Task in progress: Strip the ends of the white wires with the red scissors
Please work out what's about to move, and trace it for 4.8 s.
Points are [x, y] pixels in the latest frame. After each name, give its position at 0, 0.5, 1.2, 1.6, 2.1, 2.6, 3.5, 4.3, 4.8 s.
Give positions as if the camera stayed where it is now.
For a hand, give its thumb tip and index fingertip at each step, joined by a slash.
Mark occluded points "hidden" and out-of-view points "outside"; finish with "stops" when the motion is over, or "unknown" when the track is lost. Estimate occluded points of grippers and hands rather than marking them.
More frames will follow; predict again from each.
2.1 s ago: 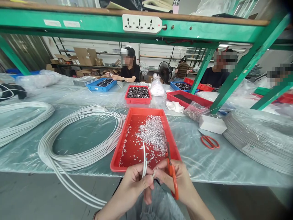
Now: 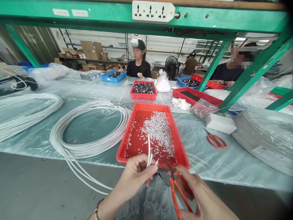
red scissors: [176, 186] [170, 190] [179, 176] [202, 179] [175, 194] [175, 196] [180, 182] [181, 175] [177, 171]
bunch of white wires: [149, 163] [144, 167] [148, 169] [146, 169] [144, 172] [144, 173] [144, 174] [144, 173] [146, 167]
left hand: [159, 167]/[155, 168] [158, 171]/[155, 174] [161, 172]/[157, 175] [156, 170]/[156, 169] [159, 174]/[155, 179] [155, 176]/[153, 183] [159, 175]/[156, 182] [158, 171]/[155, 179] unknown
right hand: [180, 204]/[172, 169] [180, 209]/[169, 188] [159, 175]/[161, 172] [197, 190]/[188, 164] [179, 202]/[166, 176] [180, 198]/[167, 181] [157, 178]/[161, 181] [157, 172]/[163, 174] [151, 176]/[158, 173]

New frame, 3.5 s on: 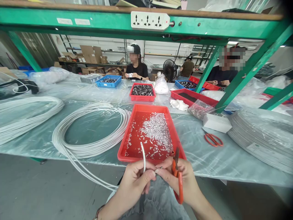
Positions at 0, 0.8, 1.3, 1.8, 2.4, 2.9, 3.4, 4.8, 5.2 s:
red scissors: [177, 175] [178, 169] [174, 166] [173, 162] [172, 161] [169, 154] [172, 164] [182, 164] [175, 148]
bunch of white wires: [144, 169] [144, 169] [146, 163] [141, 158] [146, 156] [146, 159] [139, 150] [144, 157] [144, 158]
right hand: [156, 172]/[160, 175] [156, 167]/[162, 169] [150, 170]/[157, 168] [155, 155]/[161, 159] [155, 160]/[157, 158] [160, 155]/[162, 164] [171, 182]/[166, 150] [164, 163]/[164, 155] [164, 152]/[166, 140]

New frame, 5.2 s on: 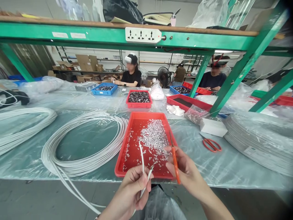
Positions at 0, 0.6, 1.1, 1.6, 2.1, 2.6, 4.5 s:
red scissors: [175, 160] [183, 174] [183, 203] [186, 204] [184, 204] [181, 205] [168, 144]
bunch of white wires: [144, 174] [158, 182] [155, 183] [154, 184] [156, 186] [155, 191] hidden
left hand: [149, 172]/[151, 180] [159, 183]/[163, 183] [154, 184]/[160, 179] [153, 186]/[161, 186] [157, 189]/[161, 191] [157, 183]/[156, 202] unknown
right hand: [164, 165]/[166, 152] [175, 191]/[173, 161] [187, 210]/[172, 186] outside/[172, 185] [189, 218]/[175, 199] [185, 211]/[174, 201] [163, 143]/[167, 151]

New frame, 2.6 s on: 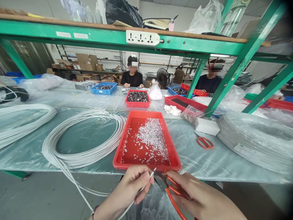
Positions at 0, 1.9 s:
red scissors: [172, 191] [163, 139]
right hand: [175, 196]/[166, 187] [159, 138]/[162, 145]

